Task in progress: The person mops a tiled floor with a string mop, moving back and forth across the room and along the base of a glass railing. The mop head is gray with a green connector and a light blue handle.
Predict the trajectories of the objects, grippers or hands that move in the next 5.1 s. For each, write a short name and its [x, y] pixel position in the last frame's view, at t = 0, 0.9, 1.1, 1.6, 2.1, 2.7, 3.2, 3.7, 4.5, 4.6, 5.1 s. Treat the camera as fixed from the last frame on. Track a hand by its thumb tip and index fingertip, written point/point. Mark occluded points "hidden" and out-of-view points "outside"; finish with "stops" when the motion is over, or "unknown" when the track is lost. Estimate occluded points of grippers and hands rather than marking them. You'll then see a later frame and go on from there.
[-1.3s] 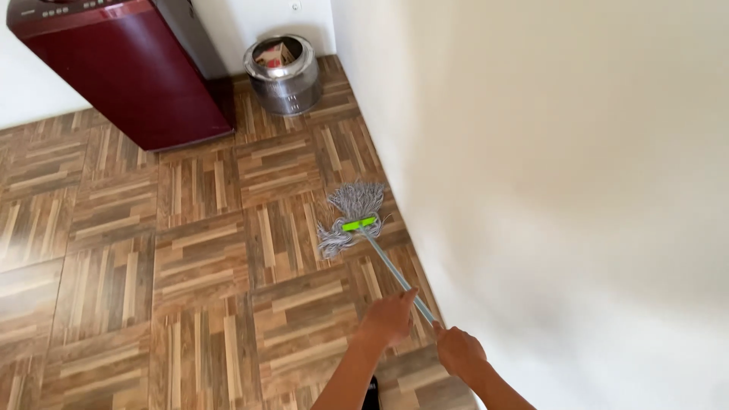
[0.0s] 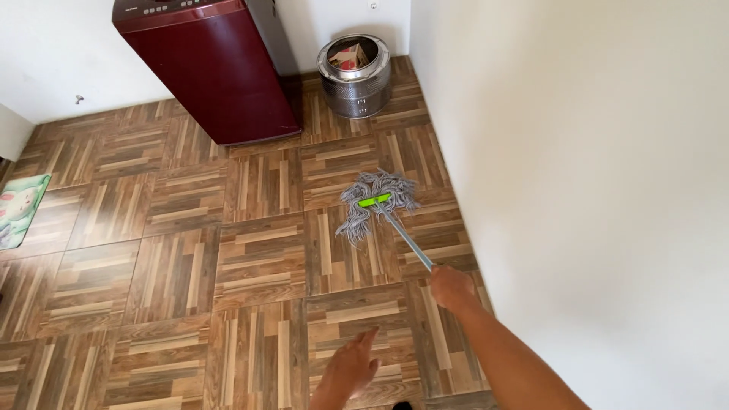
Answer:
gray string mop with green connector and light blue handle: [376, 203] [381, 342] [361, 340] [286, 265] [306, 296] outside [252, 340] [241, 334] outside outside outside
left hand: [380, 363]/[378, 326] outside/[447, 405] outside/[417, 402] outside/[315, 380] outside/[322, 408] outside outside outside outside outside outside
right hand: [443, 286]/[437, 276] outside outside [358, 344]/[357, 333] outside/[407, 393] outside outside outside outside outside outside

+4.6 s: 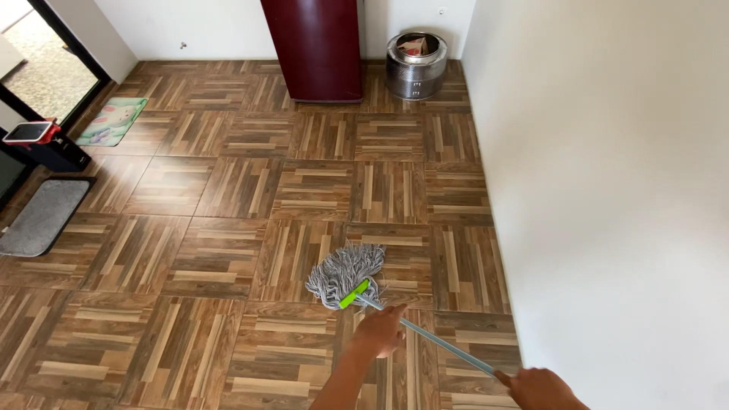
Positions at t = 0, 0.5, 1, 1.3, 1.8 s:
gray string mop with green connector and light blue handle: [355, 294] [293, 246] [288, 266] [308, 320] [285, 330]
left hand: [400, 333]/[407, 303] [325, 345]/[328, 314] [295, 342]/[297, 312] [333, 349]/[332, 319] [284, 351]/[287, 358]
right hand: [512, 394]/[495, 372] [371, 326]/[361, 316] [412, 361]/[396, 345] [475, 396]/[460, 372] [451, 362]/[431, 349]

